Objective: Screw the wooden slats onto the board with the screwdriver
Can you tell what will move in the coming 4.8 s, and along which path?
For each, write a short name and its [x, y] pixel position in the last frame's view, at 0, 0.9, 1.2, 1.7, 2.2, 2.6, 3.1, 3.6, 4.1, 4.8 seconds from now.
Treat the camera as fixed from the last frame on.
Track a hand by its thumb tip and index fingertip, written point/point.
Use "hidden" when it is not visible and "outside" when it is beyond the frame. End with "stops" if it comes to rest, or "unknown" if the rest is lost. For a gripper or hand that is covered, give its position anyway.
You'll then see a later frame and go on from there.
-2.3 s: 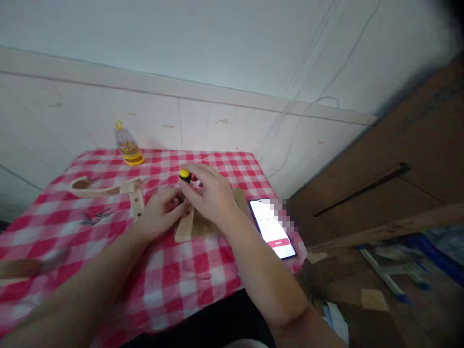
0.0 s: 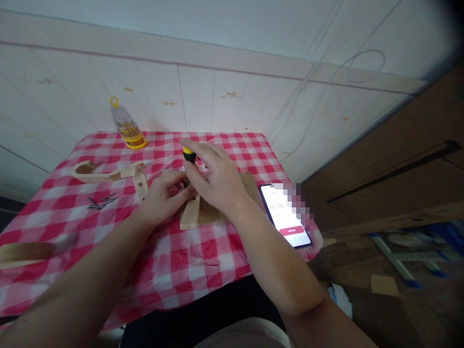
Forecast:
yellow and black screwdriver: [189, 159] [193, 159] [195, 159] [192, 162] [194, 161] [197, 160] [196, 167] [191, 165] [196, 162] [212, 153]
small metal screw: hidden hidden hidden hidden hidden hidden [162, 176] [154, 178] [155, 174] [193, 193]
left hand: [196, 187]/[197, 184] [187, 188]/[194, 179] [114, 166]/[117, 161] [113, 200]/[113, 201] [110, 202]/[116, 203] [141, 171]/[134, 178] [163, 180]/[156, 177] [154, 178]/[156, 172] [160, 175]/[167, 177] [191, 195]/[196, 197]
right hand: [190, 163]/[176, 146] [192, 162]/[184, 142] [192, 161]/[186, 144] [188, 164]/[186, 146] [190, 163]/[189, 144] [195, 160]/[192, 140] [194, 164]/[191, 151] [192, 163]/[186, 144] [195, 159]/[192, 141] [212, 147]/[210, 132]

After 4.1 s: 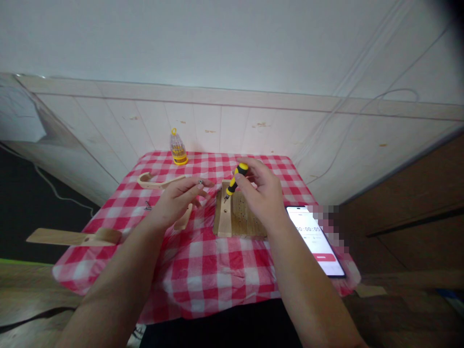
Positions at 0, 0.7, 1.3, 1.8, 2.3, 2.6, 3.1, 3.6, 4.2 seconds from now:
yellow and black screwdriver: [236, 179] [248, 172] [247, 173] [247, 174] [255, 171] [256, 171] [259, 169] [256, 171] [255, 171]
small metal screw: [202, 186] [226, 204] [225, 204] [231, 206] [238, 211] [238, 212] [240, 209] [226, 196] [223, 200]
left hand: [207, 187]/[209, 188] [225, 206]/[228, 209] [224, 209]/[229, 201] [226, 209]/[231, 210] [237, 211]/[236, 212] [234, 207]/[235, 211] [238, 209]/[236, 213] [224, 196]/[228, 200] [223, 201]/[231, 205]
right hand: [235, 177]/[234, 163] [248, 168]/[248, 156] [249, 169]/[249, 157] [248, 172]/[248, 157] [257, 169]/[257, 154] [258, 168]/[259, 154] [265, 165]/[266, 151] [261, 165]/[262, 153] [259, 166]/[260, 153]

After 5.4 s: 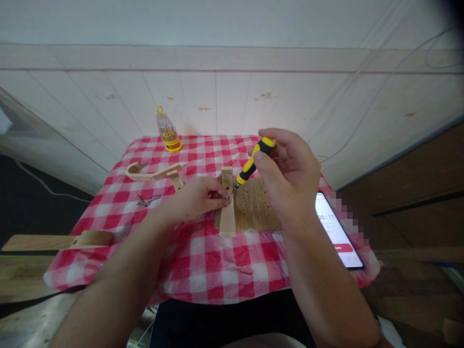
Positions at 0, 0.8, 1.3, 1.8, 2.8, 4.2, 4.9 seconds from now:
yellow and black screwdriver: [253, 161] [243, 166] [240, 168] [236, 171] [229, 177] [225, 178] [225, 178]
right hand: [257, 155]/[254, 136] [246, 162]/[239, 143] [243, 163]/[238, 146] [238, 169]/[228, 152] [231, 171]/[220, 158] [232, 177]/[217, 153] [233, 177]/[217, 158]

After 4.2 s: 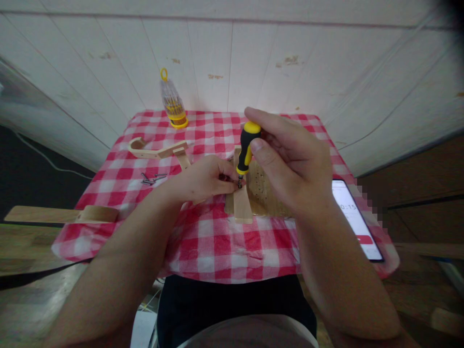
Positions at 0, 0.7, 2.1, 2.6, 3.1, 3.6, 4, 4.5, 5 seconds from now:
yellow and black screwdriver: [246, 149] [248, 149] [244, 152] [243, 152] [247, 150] [250, 152] [248, 152] [256, 151] [250, 153]
left hand: [237, 189]/[241, 193] [239, 187]/[238, 187] [243, 189]/[246, 190] [245, 189]/[247, 186] [244, 190]/[246, 189] [244, 191]/[247, 192] [244, 190]/[248, 190] [244, 189]/[242, 186] [241, 190]/[245, 189]
right hand: [256, 148]/[240, 115] [258, 147]/[241, 120] [253, 151]/[230, 121] [247, 150]/[232, 130] [255, 145]/[238, 128] [259, 144]/[235, 131] [254, 147]/[235, 130] [248, 145]/[258, 137] [260, 151]/[236, 131]

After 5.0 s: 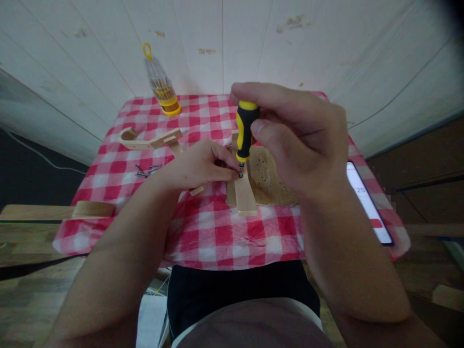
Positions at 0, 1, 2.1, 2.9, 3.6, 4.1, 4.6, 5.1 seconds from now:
yellow and black screwdriver: [245, 131] [246, 132] [248, 133] [241, 135] [244, 139] [245, 141] [239, 140] [236, 137]
right hand: [257, 129]/[225, 101] [239, 129]/[241, 102] [244, 128]/[232, 113] [249, 132]/[228, 109] [233, 141]/[228, 120] [231, 148]/[245, 132] [244, 143]/[226, 117] [246, 145]/[230, 122]

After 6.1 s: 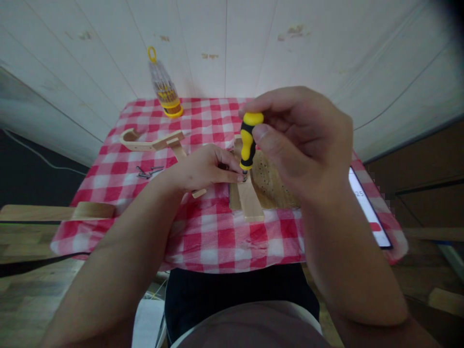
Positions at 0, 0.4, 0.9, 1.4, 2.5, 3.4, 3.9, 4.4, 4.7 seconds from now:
yellow and black screwdriver: [249, 141] [255, 141] [254, 139] [256, 142] [249, 146] [254, 144] [253, 144] [251, 146] [241, 147]
right hand: [260, 136]/[242, 112] [243, 142]/[246, 126] [243, 139]/[240, 110] [235, 144]/[248, 130] [259, 131]/[237, 126] [252, 142]/[257, 129] [261, 141]/[240, 121] [243, 145]/[244, 133] [236, 144]/[215, 129]

